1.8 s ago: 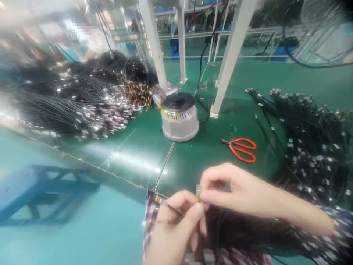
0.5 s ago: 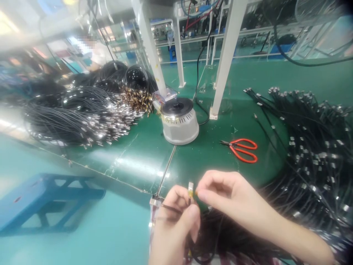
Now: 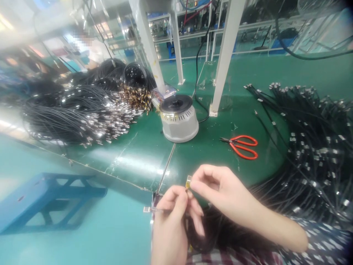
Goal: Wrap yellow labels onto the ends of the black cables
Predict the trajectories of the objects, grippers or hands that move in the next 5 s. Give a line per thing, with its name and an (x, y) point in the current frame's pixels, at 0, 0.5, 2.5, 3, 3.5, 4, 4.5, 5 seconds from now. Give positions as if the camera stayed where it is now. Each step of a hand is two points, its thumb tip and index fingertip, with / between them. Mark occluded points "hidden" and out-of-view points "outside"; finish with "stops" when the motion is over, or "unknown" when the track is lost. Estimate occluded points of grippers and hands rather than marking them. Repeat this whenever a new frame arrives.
small bunch of black cables: (187, 211) (187, 211) (180, 193) (177, 194) (178, 195) (175, 199) (184, 204) (184, 206)
yellow label: hidden hidden (169, 118) (178, 144) (196, 197) (192, 191) (189, 191) (185, 191)
yellow label: hidden hidden hidden hidden (195, 189) (202, 166) (204, 162) (201, 162)
left hand: (186, 189)/(191, 204) (187, 191)/(195, 213) (181, 192)/(179, 197) (178, 190)/(176, 197) (187, 189)/(187, 187) (187, 189)/(184, 200) (187, 191)/(183, 203) (188, 192)/(184, 202)
right hand: (189, 182)/(194, 190) (184, 193)/(192, 194) (173, 115)/(170, 123) (164, 92)/(157, 97) (186, 175)/(204, 209) (188, 187)/(190, 174) (186, 190)/(197, 181) (183, 188)/(195, 182)

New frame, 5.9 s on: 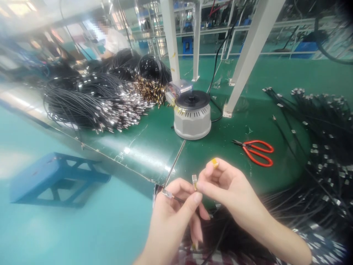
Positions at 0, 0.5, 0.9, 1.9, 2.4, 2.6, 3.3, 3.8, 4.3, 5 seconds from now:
small bunch of black cables: (196, 205) (193, 201) (194, 203) (193, 203) (193, 201) (193, 202) (193, 204) (203, 208) (199, 203) (200, 206)
yellow label: (215, 162) (217, 162) (217, 162) (225, 199) (216, 196) (215, 199) (209, 183) (207, 186) (202, 191) (201, 191)
left hand: (201, 190)/(197, 200) (196, 186)/(191, 197) (196, 188)/(194, 200) (202, 200)/(198, 201) (213, 196)/(203, 191) (214, 196)/(205, 198) (202, 185)/(196, 185) (209, 203)/(210, 208) (206, 198)/(204, 206) (207, 200)/(204, 209)
right hand: (194, 183)/(208, 182) (199, 183)/(209, 179) (196, 181)/(213, 177) (210, 240)/(212, 237) (223, 184)/(221, 220) (217, 191)/(224, 224) (211, 182)/(221, 177) (206, 184)/(214, 172) (203, 190)/(213, 176) (206, 188)/(214, 176)

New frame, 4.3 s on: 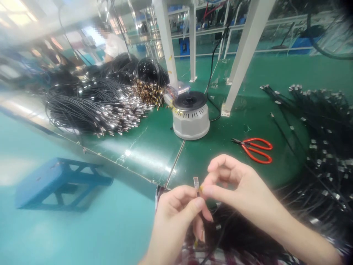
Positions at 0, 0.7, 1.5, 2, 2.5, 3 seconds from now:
yellow label: (201, 190) (200, 190) (199, 190) (199, 191) (191, 186) (193, 185)
left hand: (205, 196)/(203, 205) (206, 198)/(204, 207) (205, 200)/(206, 205) (204, 195)/(198, 201) (197, 189)/(190, 196) (196, 189)/(198, 199)
right hand: (202, 189)/(211, 174) (205, 187)/(212, 174) (202, 191)/(209, 179) (202, 189)/(213, 182) (198, 186)/(205, 170) (194, 181)/(211, 173)

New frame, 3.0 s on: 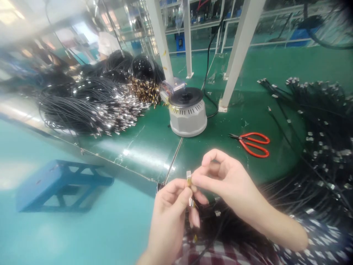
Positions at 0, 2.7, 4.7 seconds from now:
large bundle of labeled black cables: (232, 225) (221, 240) hidden
left hand: (193, 185)/(195, 195) (166, 194)/(182, 177) unknown
right hand: (190, 178)/(207, 169) outside/(203, 202) (259, 139)/(256, 133)

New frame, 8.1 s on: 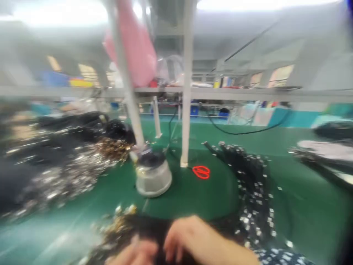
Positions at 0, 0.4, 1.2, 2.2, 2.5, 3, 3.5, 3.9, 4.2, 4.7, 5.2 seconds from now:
single black cable: hidden (146, 251) (131, 244) (136, 251) (140, 251) (156, 256) (157, 256) (157, 256) (155, 256) (153, 257) (157, 258)
yellow label: hidden hidden (132, 171) (152, 213) (165, 239) (159, 252) (157, 257) stops
right hand: (168, 229)/(170, 252) (140, 232)/(146, 241) (138, 176)/(133, 182) (161, 219)/(162, 247) (162, 245)/(172, 232) (157, 253)/(165, 237) (156, 254)/(165, 238) (156, 251)/(166, 238) (155, 253)/(165, 239) (156, 250)/(167, 236) (154, 249)/(171, 234)

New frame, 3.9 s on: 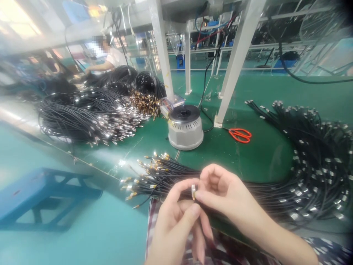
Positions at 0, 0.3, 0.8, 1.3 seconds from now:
left hand: (199, 199)/(196, 184) (191, 188)/(195, 185) (197, 198)/(188, 208) (198, 197)/(199, 211)

